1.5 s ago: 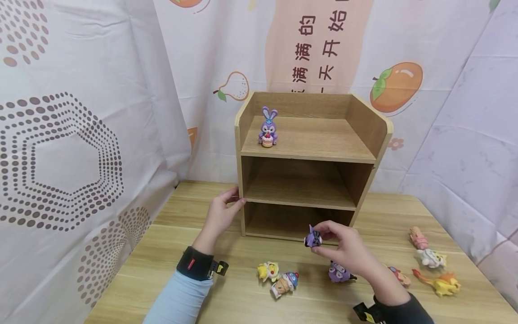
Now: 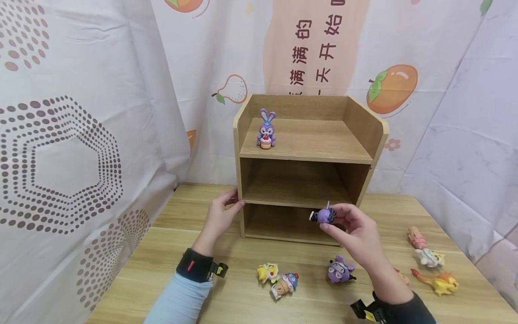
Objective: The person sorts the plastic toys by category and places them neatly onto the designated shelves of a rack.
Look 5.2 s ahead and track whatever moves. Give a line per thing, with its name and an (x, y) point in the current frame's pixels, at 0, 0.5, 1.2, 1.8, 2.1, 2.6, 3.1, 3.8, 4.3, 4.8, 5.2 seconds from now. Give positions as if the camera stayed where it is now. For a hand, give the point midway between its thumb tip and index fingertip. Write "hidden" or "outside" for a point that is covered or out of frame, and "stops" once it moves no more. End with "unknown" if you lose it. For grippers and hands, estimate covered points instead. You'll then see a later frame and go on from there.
small purple and black Kuromi figurine: (325, 215) (325, 194) (328, 164) (326, 149) (323, 145) (318, 142) (312, 143) (310, 144) (311, 145) (309, 144) (306, 141)
right hand: (333, 221) (334, 200) (338, 165) (333, 147) (330, 144) (324, 140) (319, 141) (324, 142) (323, 142) (319, 143) (314, 140)

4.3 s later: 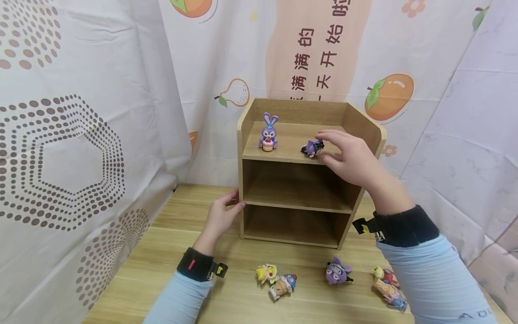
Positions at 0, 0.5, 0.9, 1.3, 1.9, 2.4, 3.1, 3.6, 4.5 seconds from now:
small purple and black Kuromi figurine: (312, 148) (311, 147) (308, 145) (304, 142) stops
right hand: (324, 145) (320, 146) (315, 144) (309, 142) (305, 142) (305, 141) (305, 142) (312, 141) (329, 164)

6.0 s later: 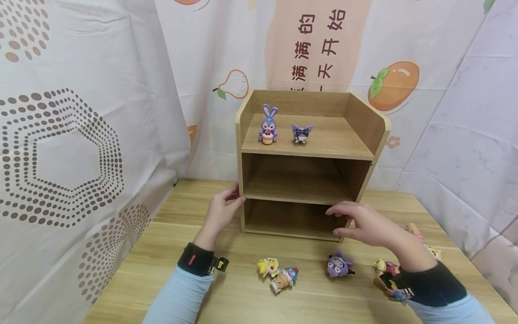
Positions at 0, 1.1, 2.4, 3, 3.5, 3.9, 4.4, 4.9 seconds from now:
right hand: (336, 225) (345, 257) (344, 271) (346, 272) (346, 269) (341, 257) (342, 261) (341, 262)

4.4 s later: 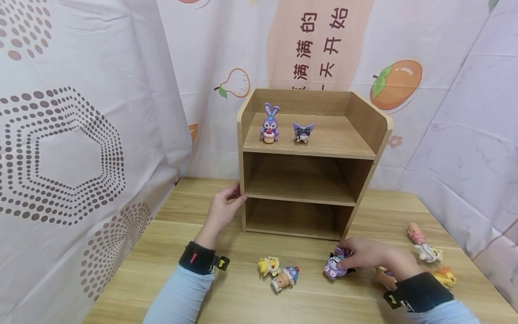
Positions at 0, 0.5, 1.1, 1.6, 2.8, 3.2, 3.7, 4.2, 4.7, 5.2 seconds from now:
large purple Kuromi figurine with bunny ears: (337, 264) (335, 264) (333, 261) (333, 258) (329, 251) (330, 241) (332, 230) (333, 220) (334, 210) (338, 202)
right hand: (343, 261) (342, 262) (341, 263) (339, 259) (333, 254) (334, 243) (337, 232) (338, 222) (340, 211) (345, 202)

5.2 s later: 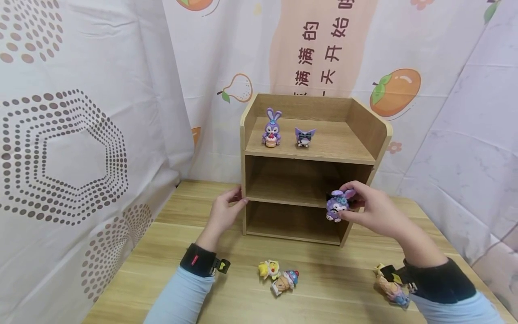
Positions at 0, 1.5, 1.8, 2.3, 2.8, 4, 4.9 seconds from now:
large purple Kuromi figurine with bunny ears: (338, 205) (353, 163) (354, 152) (353, 141) (349, 138) (340, 134) (342, 134)
right hand: (345, 206) (364, 159) (362, 148) (362, 136) (356, 130) (346, 123) (347, 129)

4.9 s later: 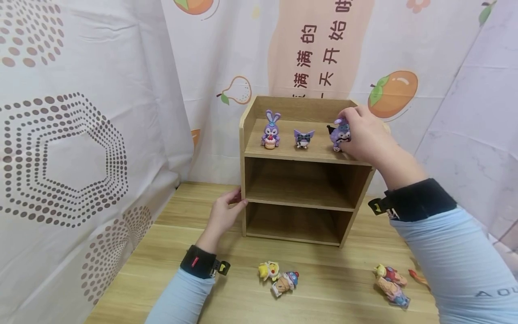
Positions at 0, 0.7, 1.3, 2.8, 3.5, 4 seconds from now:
right hand: (346, 130) (343, 130) (343, 124) (328, 178) (309, 209) (297, 225)

